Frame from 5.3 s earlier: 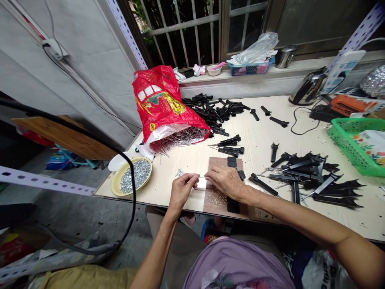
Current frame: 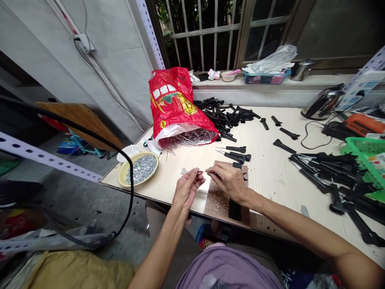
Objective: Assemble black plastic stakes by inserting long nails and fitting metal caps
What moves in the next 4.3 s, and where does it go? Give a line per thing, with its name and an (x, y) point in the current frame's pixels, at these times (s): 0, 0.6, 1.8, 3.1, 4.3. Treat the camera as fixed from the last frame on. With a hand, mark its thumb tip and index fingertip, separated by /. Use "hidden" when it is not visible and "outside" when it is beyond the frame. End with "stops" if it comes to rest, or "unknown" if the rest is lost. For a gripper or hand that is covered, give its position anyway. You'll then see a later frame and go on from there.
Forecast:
black plastic stake with nail: (229, 174) (235, 178) (253, 178) (256, 195) (311, 180)
left hand: (198, 170)/(198, 171) (209, 174)/(208, 173) (223, 174)/(221, 169) (222, 177)/(218, 169) (180, 175)/(183, 173)
right hand: (210, 174)/(207, 173) (219, 176)/(219, 177) (238, 173)/(236, 173) (247, 195)/(245, 199) (224, 155)/(225, 155)

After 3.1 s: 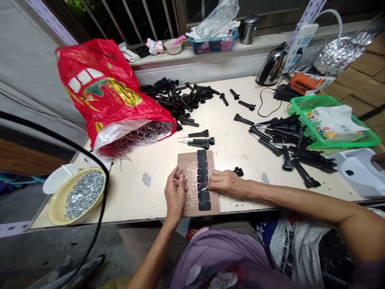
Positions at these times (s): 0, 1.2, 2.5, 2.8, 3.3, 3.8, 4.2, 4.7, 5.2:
black plastic stake with nail: (225, 178) (268, 150) stops
black plastic stake with nail: (199, 145) (203, 145) (197, 172) (200, 171) (204, 172) (225, 156) (225, 174) (227, 175) (228, 177)
left hand: (183, 176)/(179, 167) (138, 186)/(142, 182) (160, 176)/(164, 172) (165, 176)/(168, 173) (171, 177)/(174, 175) (182, 175)/(179, 165) (185, 178)/(183, 168) stops
right hand: (212, 186)/(212, 190) (186, 147)/(188, 147) (173, 175)/(176, 174) (178, 175)/(181, 175) (183, 176)/(182, 176) (206, 158)/(204, 158) (214, 181)/(212, 185) (212, 176)/(212, 181) (212, 182)/(212, 185)

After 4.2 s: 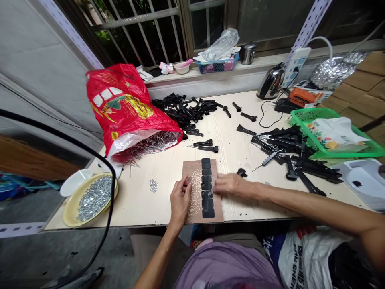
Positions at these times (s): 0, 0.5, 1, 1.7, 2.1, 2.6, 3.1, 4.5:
black plastic stake with nail: (229, 181) (231, 182) (231, 184) (232, 193) (258, 179) (270, 169) stops
black plastic stake with nail: (203, 144) (203, 144) (203, 144) (203, 144) (203, 144) (202, 143) (203, 142) (182, 183)
left hand: (190, 184)/(188, 174) (190, 184)/(189, 175) (190, 184)/(189, 175) (190, 184)/(190, 176) (189, 185)/(188, 176) (148, 193)/(149, 186) (149, 194)/(152, 192) (146, 193)/(151, 188)
right hand: (217, 187)/(215, 192) (215, 183)/(215, 188) (215, 188)/(215, 192) (217, 200)/(217, 203) (239, 178)/(242, 179) (192, 148)/(193, 149) (195, 144)/(194, 142) (158, 189)/(161, 188)

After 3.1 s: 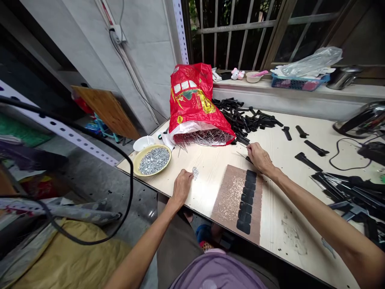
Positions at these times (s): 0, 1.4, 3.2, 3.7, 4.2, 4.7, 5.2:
black plastic stake with nail: (255, 152) (231, 181) hidden hidden (233, 184) (242, 185) (248, 187)
left hand: (192, 176)/(195, 175) (201, 174)/(203, 172) unknown
right hand: (249, 151)/(246, 149) (212, 176)/(211, 176) unknown

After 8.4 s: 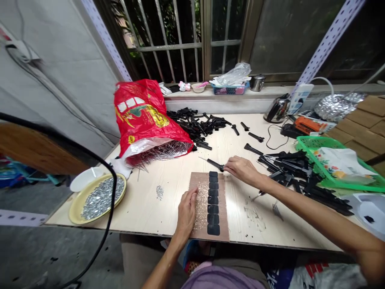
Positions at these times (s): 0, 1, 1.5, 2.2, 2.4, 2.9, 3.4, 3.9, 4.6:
black plastic stake with nail: (217, 165) (225, 175) (200, 188) (205, 191) (206, 191) (208, 192) (210, 192) (211, 193) (234, 197)
left hand: (196, 195)/(200, 190) (156, 192)/(156, 193) (166, 191)/(168, 189) (174, 194)/(175, 191) (176, 195)/(176, 192) (179, 194)/(180, 195) (183, 194)/(182, 196) (185, 194)/(184, 197) (197, 195)/(195, 186)
right hand: (225, 169)/(226, 169) (209, 175)/(207, 173) (180, 193)/(172, 189) (187, 195)/(182, 193) (187, 194)/(186, 194) (189, 194)/(190, 195) (191, 196)/(191, 194) (193, 196)/(194, 196) (222, 200)/(221, 203)

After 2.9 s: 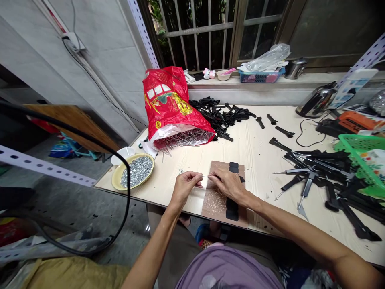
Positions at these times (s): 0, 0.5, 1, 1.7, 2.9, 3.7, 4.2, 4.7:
black plastic stake with nail: (227, 178) (229, 179) (230, 180) (256, 187) (295, 177) hidden hidden hidden
left hand: (203, 175)/(202, 177) (206, 176)/(204, 178) (207, 176)/(205, 179) (218, 179)/(215, 172) (215, 178)/(212, 172) (214, 178)/(212, 172) (213, 179)/(212, 174) (221, 144)/(222, 146)
right hand: (211, 177)/(212, 179) (212, 179)/(212, 178) (214, 179)/(215, 180) (242, 188)/(240, 191) (277, 169)/(276, 174) (264, 157)/(262, 159) (238, 137)/(238, 138) (229, 142)/(230, 136)

